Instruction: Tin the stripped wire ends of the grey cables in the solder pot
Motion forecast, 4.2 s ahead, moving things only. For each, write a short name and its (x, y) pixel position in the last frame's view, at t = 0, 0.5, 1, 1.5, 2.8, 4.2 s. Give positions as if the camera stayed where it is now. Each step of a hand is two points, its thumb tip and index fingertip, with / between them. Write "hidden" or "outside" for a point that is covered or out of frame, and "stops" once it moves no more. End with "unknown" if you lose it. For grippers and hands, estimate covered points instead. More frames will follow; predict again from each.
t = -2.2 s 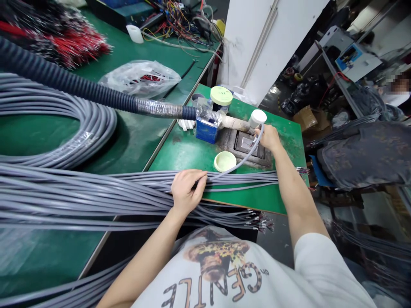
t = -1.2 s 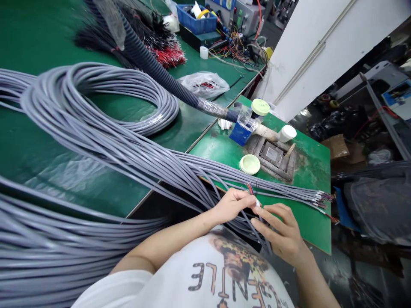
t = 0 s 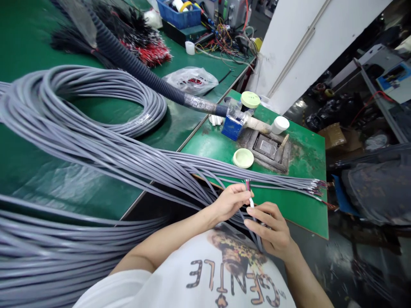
grey cable with stripped wire ends: (257, 226) (265, 186) hidden hidden hidden hidden
grey cable with stripped wire ends: hidden (300, 252) (285, 204) (280, 241) (274, 239) (262, 232)
left hand: (253, 195)/(251, 198) (260, 198)/(263, 188) (264, 202)/(267, 201) (273, 206)/(274, 203) (268, 195)/(264, 196) (256, 188)/(250, 190)
right hand: (260, 229)/(245, 224) (294, 250)/(288, 237) (320, 208)/(314, 201) (281, 219)/(271, 215) (270, 215)/(262, 212) (252, 207)/(247, 213)

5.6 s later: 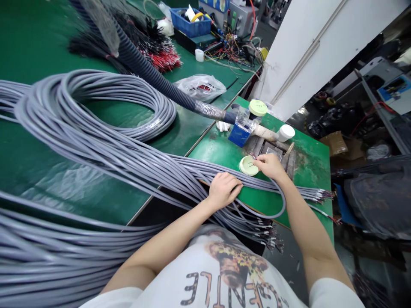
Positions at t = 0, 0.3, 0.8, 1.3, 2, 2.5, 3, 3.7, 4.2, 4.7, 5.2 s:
grey cable with stripped wire ends: (283, 202) (282, 199) (293, 192) (288, 189) (291, 190) (289, 209) (287, 220) (278, 223) (270, 234) (269, 235) (262, 220)
left hand: (241, 187)/(244, 185) (241, 188)/(244, 186) (240, 187)/(241, 185) (241, 187)/(242, 186) (240, 187)/(242, 186) (257, 186)/(255, 177) (269, 185)/(268, 184) (273, 195)/(277, 203) (272, 206)/(273, 215) (271, 206)/(271, 212) (254, 187)/(258, 193)
right hand: (254, 162)/(259, 169) (252, 162)/(255, 167) (276, 153)/(279, 160) (279, 154)/(279, 159) (280, 153)/(281, 159) (270, 171)/(273, 184) (273, 188)/(269, 174) (278, 187)/(275, 186) (265, 181)/(261, 187) (266, 189)/(269, 195) (270, 197)/(266, 190)

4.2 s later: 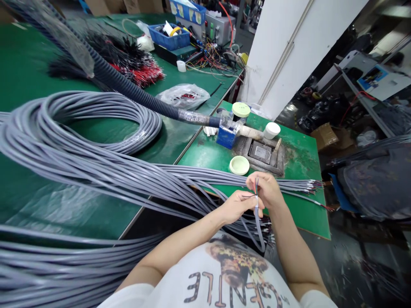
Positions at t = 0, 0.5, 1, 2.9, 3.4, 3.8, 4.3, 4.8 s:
grey cable with stripped wire ends: (259, 228) (258, 228) (251, 215) (279, 169) (274, 164) (273, 164) (270, 213) (259, 232)
left hand: (258, 200)/(262, 209) (258, 201)/(260, 207) (241, 185)/(247, 190) (222, 178)/(225, 175) (222, 178)/(225, 175) (223, 178)/(225, 176) (232, 182)/(238, 183) (245, 192)/(245, 195)
right hand: (251, 177)/(248, 184) (252, 185)/(256, 190) (257, 192)/(252, 186) (274, 142)/(271, 143) (274, 141)/(272, 142) (273, 141)/(271, 143) (257, 201)/(252, 194) (255, 223)/(247, 219)

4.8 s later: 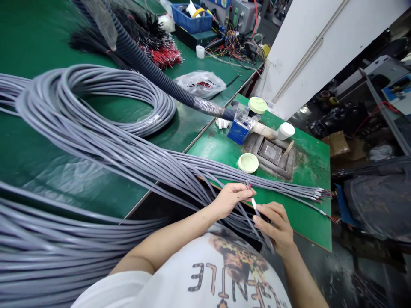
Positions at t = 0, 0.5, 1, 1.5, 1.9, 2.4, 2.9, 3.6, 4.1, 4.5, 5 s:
grey cable with stripped wire ends: (265, 234) (260, 237) (258, 236) (258, 235) (259, 235) (259, 236) (259, 234) (284, 263) (292, 190) hidden hidden
grey cable with stripped wire ends: hidden hidden hidden hidden hidden hidden hidden hidden hidden (303, 213) (272, 233)
left hand: (254, 192)/(253, 195) (256, 194)/(248, 197) (256, 192)/(248, 196) (256, 191)/(252, 192) (256, 191)/(248, 195) (255, 191)/(247, 195) (254, 190)/(249, 195) (285, 211)/(276, 219) (277, 192)/(275, 191) (286, 213)/(284, 212) (273, 200)/(268, 198)
right hand: (260, 225)/(254, 220) (259, 229)/(251, 224) (256, 228)/(251, 221) (255, 226)/(252, 219) (254, 226)/(252, 219) (254, 226)/(251, 219) (254, 226)/(252, 218) (277, 250)/(275, 245) (266, 235)/(260, 227) (328, 220)/(320, 209) (268, 218)/(261, 220)

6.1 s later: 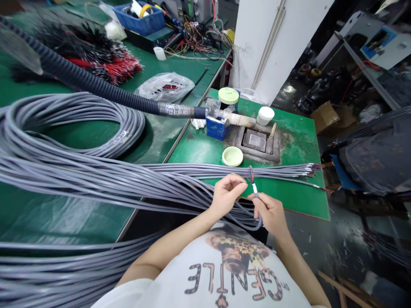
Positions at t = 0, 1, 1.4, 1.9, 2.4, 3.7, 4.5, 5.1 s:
grey cable with stripped wire ends: (260, 218) (256, 204) (256, 204) (262, 218) (262, 215) (260, 185) (266, 172) (264, 171)
left hand: (247, 184)/(244, 185) (243, 181)/(243, 180) (245, 180)/(243, 181) (255, 197)/(255, 197) (257, 194)/(254, 195) (222, 179)/(223, 178) stops
right hand: (254, 199)/(247, 199) (249, 200)/(245, 197) (249, 201)/(246, 197) (257, 194)/(245, 191) (261, 193)/(260, 194) (233, 152)/(235, 155) (260, 139)/(263, 144) (260, 139)/(262, 143)

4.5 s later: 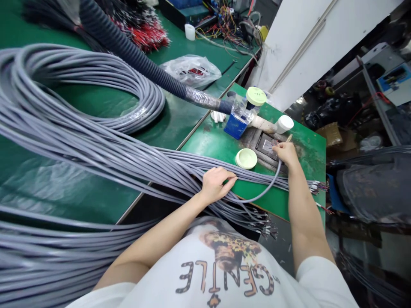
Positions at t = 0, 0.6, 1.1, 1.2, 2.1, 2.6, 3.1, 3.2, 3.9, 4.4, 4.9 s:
grey cable with stripped wire ends: (273, 181) (271, 179) (279, 185) (276, 189) (281, 182) (273, 178) (282, 185) (278, 193) (268, 220) (264, 221) (258, 231)
left hand: (235, 179)/(236, 179) (236, 179)/(236, 178) (235, 179)/(236, 178) (236, 179)/(236, 178) (237, 178)/(236, 178) (237, 178)/(237, 178) (238, 177)/(239, 177) (241, 178)/(242, 176) (261, 190)/(260, 188) (262, 195)/(267, 197) (264, 216)/(265, 221)
right hand: (274, 148)/(276, 153) (274, 147)/(274, 151) (266, 148)/(272, 155) (259, 152)/(264, 158) (273, 145)/(276, 151) (274, 147)/(276, 151) (273, 150)/(277, 159) (268, 158)/(272, 168) (264, 192)/(258, 179) (263, 197)/(260, 184) (269, 187)/(266, 190)

